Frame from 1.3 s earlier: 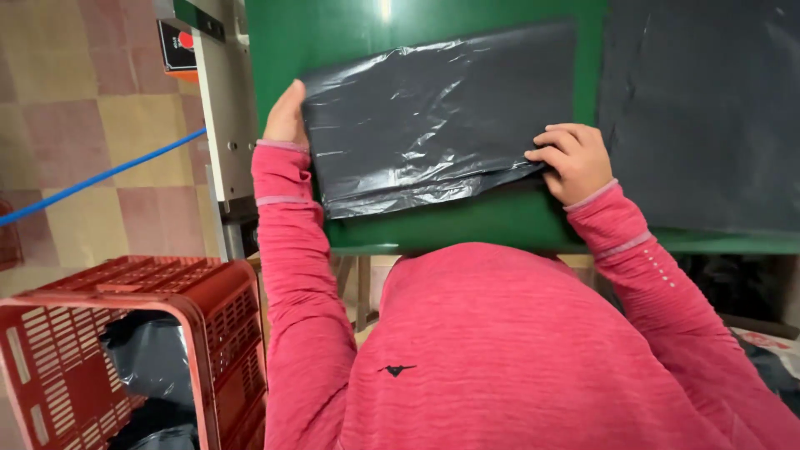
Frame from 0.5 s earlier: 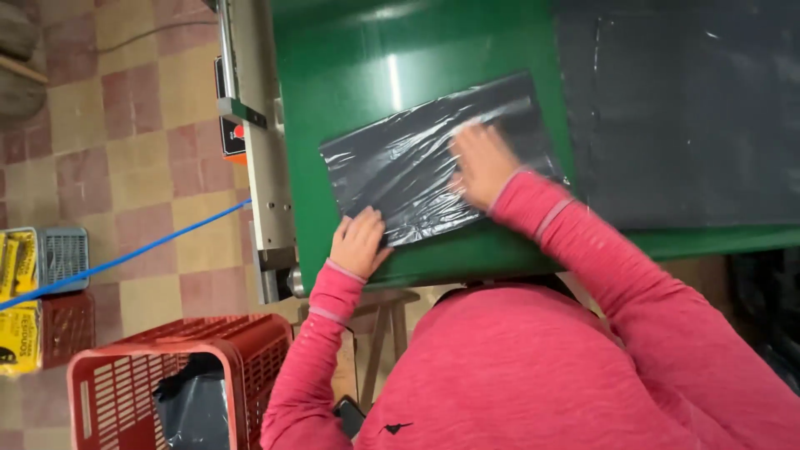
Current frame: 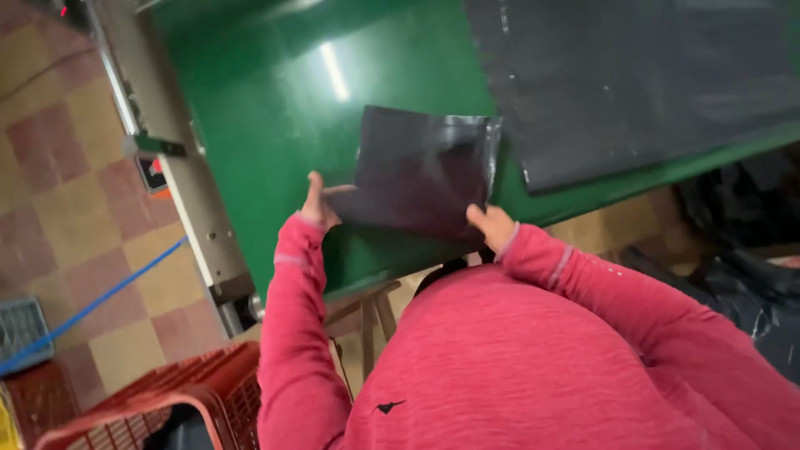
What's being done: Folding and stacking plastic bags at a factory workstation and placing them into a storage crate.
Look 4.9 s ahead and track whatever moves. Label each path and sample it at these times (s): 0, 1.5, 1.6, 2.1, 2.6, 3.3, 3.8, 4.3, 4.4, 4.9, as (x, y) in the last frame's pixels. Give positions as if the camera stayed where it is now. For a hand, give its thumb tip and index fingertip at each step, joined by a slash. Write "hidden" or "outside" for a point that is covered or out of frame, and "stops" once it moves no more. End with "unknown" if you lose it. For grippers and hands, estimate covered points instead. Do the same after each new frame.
black plastic bag: (419, 175) (391, 222) stops
black plastic bag: (638, 77) outside outside outside outside (640, 14) (680, 51) (686, 38) (688, 34) (684, 81)
left hand: (325, 172)/(370, 195) (497, 46)/(481, 54) (503, 38)/(480, 50) (561, 4)/outside outside (574, 116)/(560, 91) (674, 67)/(653, 89) (617, 37)/(589, 53) (615, 39)/(587, 46) (609, 125)/(585, 125)
right hand: (460, 212)/(462, 218) outside outside outside outside (745, 62)/(731, 42) (686, 149)/(669, 143) (730, 67)/(708, 69) (733, 71)/(720, 72) (664, 83)/(661, 66)

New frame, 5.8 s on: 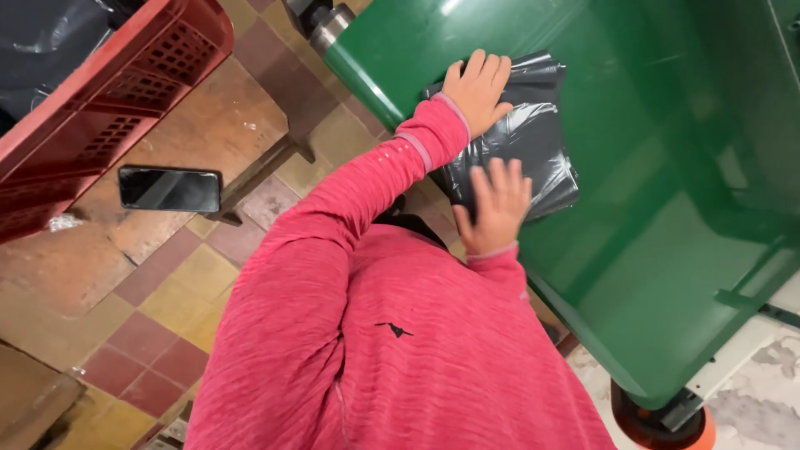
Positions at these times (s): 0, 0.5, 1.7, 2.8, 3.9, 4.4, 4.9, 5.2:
black plastic bag: (510, 138) (510, 152) outside outside stops
black plastic bag: hidden hidden hidden (616, 45) (513, 123) (572, 16) (563, 37) (563, 45)
left hand: (514, 108)/(505, 62) (528, 111)/(525, 84) (4, 98)/outside (430, 187)/(433, 174) (402, 200)/(411, 179) outside (439, 24)/(425, 24) (530, 49)/(541, 3)
right hand: (459, 204)/(481, 171) (532, 183)/(574, 139) outside (542, 300)/(540, 295) (500, 292)/(527, 253) (623, 111)/(619, 119) (570, 187)/(569, 193) (635, 140)/(653, 146)

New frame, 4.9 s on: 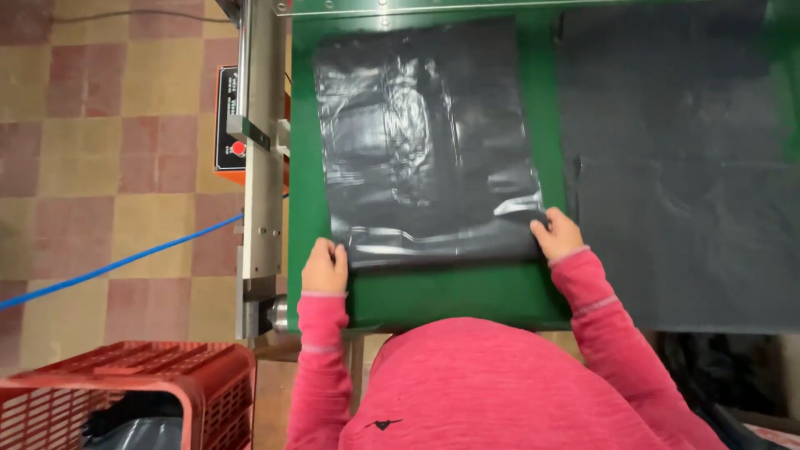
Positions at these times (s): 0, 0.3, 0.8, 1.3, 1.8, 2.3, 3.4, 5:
black plastic bag: (428, 144) (430, 149) (429, 160) (442, 190) (435, 214) (429, 215) (426, 255) (453, 252)
black plastic bag: (681, 162) (681, 162) (681, 162) (681, 162) (681, 162) (681, 162) (681, 162) (648, 137)
left hand: (340, 246)/(334, 253) (395, 214)/(373, 194) (463, 183)/(452, 155) (321, 142)/(376, 143) (348, 178)/(332, 158) (393, 261)/(370, 212) (375, 253)/(362, 255) (573, 125)/(560, 109)
right hand: (533, 223)/(541, 223) (531, 166)/(550, 152) (488, 62)/(503, 27) (514, 145)/(513, 142) (499, 251)/(500, 223) (481, 189)/(504, 155) (537, 312)/(517, 302) (716, 33)/(739, 0)

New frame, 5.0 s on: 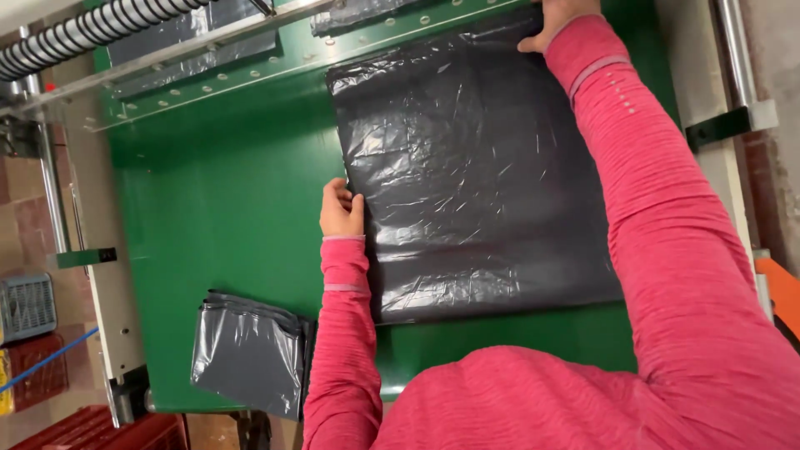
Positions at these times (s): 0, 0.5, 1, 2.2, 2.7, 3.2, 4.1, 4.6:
black plastic bag: (475, 175) (482, 187) (481, 218) (552, 238) (576, 236) (472, 288) (237, 345) (244, 356)
left hand: (358, 197)/(344, 181) (394, 164)/(428, 161) (367, 216)/(352, 202) (485, 227)/(470, 225) (502, 225)/(489, 214) (311, 396)/(322, 365) (247, 341)/(204, 326) (236, 297)/(225, 290)
right hand: (518, 48)/(539, 1) (546, 120)/(543, 99) (583, 271)/(563, 267) (584, 306)/(584, 289) (603, 296)/(611, 294) (485, 236)/(483, 226) (261, 430)/(242, 401) (264, 411)/(242, 376)

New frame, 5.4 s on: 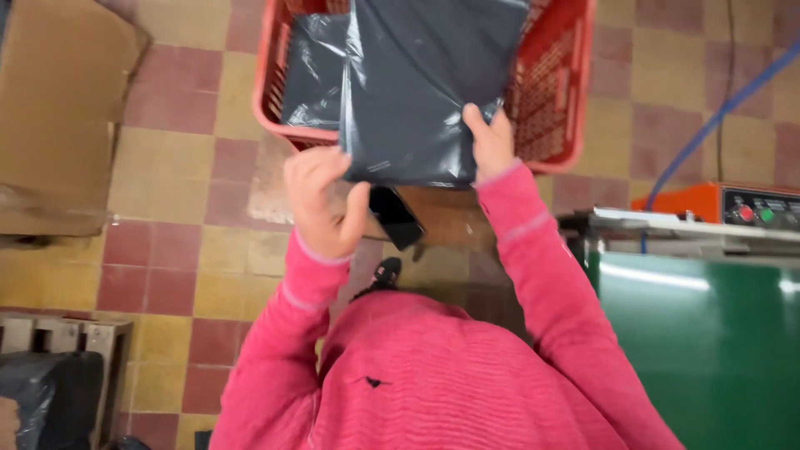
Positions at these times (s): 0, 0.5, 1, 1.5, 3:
black plastic bag: (425, 87) (341, 62) (341, 62) (341, 62) hidden
black plastic bag: hidden hidden outside outside (788, 416)
left hand: (369, 188)/(349, 160) (398, 191)/(399, 185) (537, 352)/(535, 351) (559, 370)/(555, 374) (717, 325)/(716, 292)
right hand: (468, 103)/(471, 98) (420, 113)/(426, 93) (546, 440)/(542, 433) outside outside

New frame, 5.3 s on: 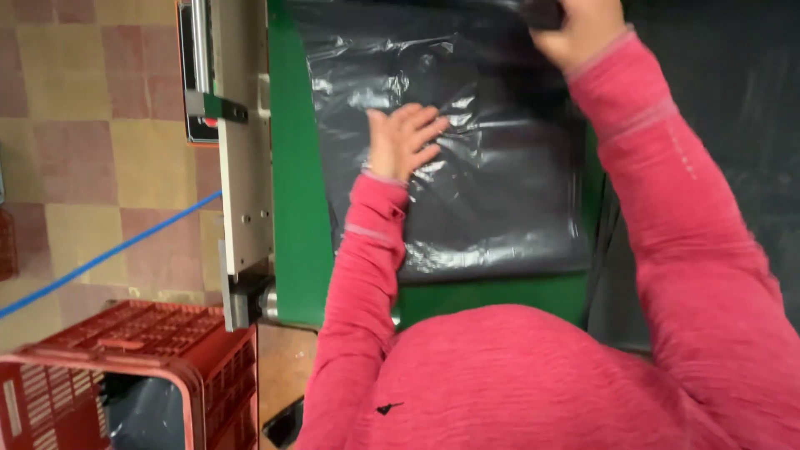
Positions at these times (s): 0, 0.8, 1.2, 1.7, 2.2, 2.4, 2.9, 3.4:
black plastic bag: (450, 144) (454, 193) (474, 240) (484, 216) (476, 284) stops
black plastic bag: (725, 162) (725, 162) (725, 162) (725, 162) (725, 162) (744, 221) (761, 200) (718, 97)
left hand: (384, 119)/(421, 112) (385, 274)/(377, 253) (451, 331)/(442, 314) (421, 226)/(410, 230) (503, 279)/(489, 257) (632, 277)/(627, 252) (622, 218)/(604, 197) (621, 203)/(589, 195)
right hand: (537, 55)/(535, 34) (538, 241)/(530, 225) (456, 325)/(439, 310) (538, 252)/(527, 253) outside outside outside outside

